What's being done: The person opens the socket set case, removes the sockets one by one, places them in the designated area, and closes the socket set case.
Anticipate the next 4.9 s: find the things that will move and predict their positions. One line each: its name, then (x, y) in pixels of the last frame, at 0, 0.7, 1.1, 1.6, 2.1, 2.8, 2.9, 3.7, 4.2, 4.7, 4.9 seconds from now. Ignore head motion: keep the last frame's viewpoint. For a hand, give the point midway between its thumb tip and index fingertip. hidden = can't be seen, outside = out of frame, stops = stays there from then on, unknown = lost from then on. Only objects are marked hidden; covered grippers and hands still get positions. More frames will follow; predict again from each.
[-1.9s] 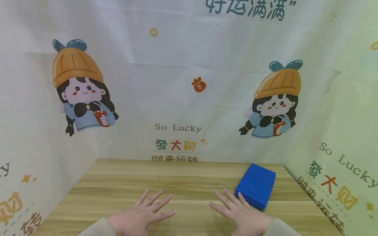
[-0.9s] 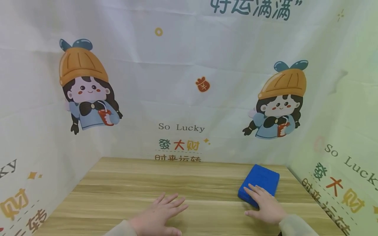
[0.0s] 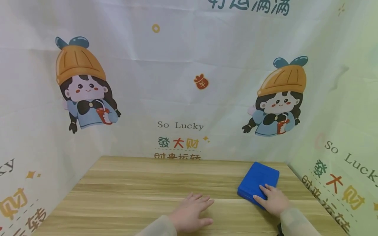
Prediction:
blue plastic socket set case: (258, 184) (247, 185) (236, 187) (231, 188) (229, 187) (210, 194) (205, 195) (189, 200) stops
left hand: (208, 204) (216, 196) (213, 196) (213, 196) (217, 194) (190, 199) (184, 199) (166, 202) (167, 201) (173, 200) (177, 199)
right hand: (247, 186) (230, 189) (216, 194) (227, 183) (243, 177) (228, 188) (224, 190) (210, 200) (210, 200) (209, 199) (203, 200)

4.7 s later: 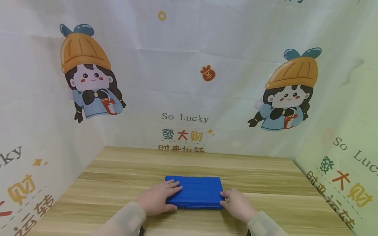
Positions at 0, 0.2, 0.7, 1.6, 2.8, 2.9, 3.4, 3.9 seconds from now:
right hand: (213, 192) (207, 193) (190, 206) (191, 197) (192, 198) (194, 199) (203, 188) (202, 188)

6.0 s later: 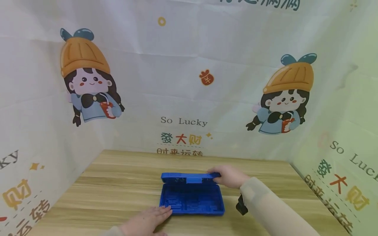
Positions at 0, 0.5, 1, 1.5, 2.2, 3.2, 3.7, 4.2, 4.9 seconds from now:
left hand: (168, 215) (165, 218) (160, 224) (161, 224) (162, 222) (165, 219) stops
right hand: (205, 171) (207, 158) (209, 159) (209, 164) (208, 167) (204, 219) (202, 208) (200, 167) (196, 168)

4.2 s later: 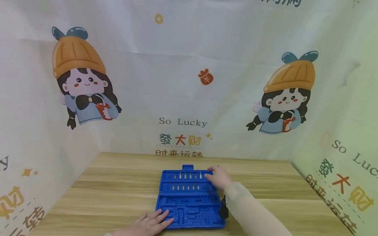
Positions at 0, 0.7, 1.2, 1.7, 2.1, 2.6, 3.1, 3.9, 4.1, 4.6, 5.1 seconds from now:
small silver bit socket: (201, 175) (201, 176) (202, 176) (201, 175) (201, 175) (201, 175) (211, 168) (225, 181) stops
right hand: (201, 169) (196, 169) (196, 171) (195, 172) (195, 173) (195, 173) (203, 167) (219, 178) (219, 178) (218, 177) (209, 166)

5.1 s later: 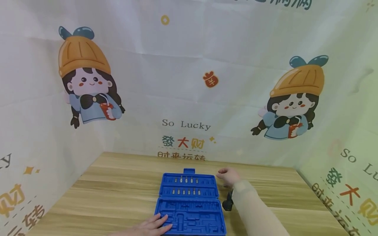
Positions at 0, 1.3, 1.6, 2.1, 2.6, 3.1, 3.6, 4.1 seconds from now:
small silver bit socket: (197, 180) (196, 180) (197, 180) (197, 180) (198, 180) (203, 172) (221, 176) (232, 189)
right hand: (212, 170) (193, 176) (191, 176) (192, 176) (192, 175) (195, 170) (214, 173) (224, 184)

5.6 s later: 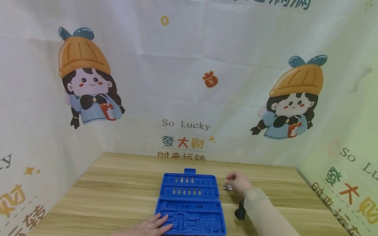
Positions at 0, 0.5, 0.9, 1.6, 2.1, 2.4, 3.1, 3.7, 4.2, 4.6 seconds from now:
small silver bit socket: (192, 180) (192, 180) (193, 180) (192, 180) (193, 180) (192, 180) (194, 178) (209, 173) (224, 180) (230, 192)
right hand: (219, 177) (199, 172) (190, 175) (188, 177) (188, 177) (188, 176) (189, 173) (202, 171) (219, 177) (225, 187)

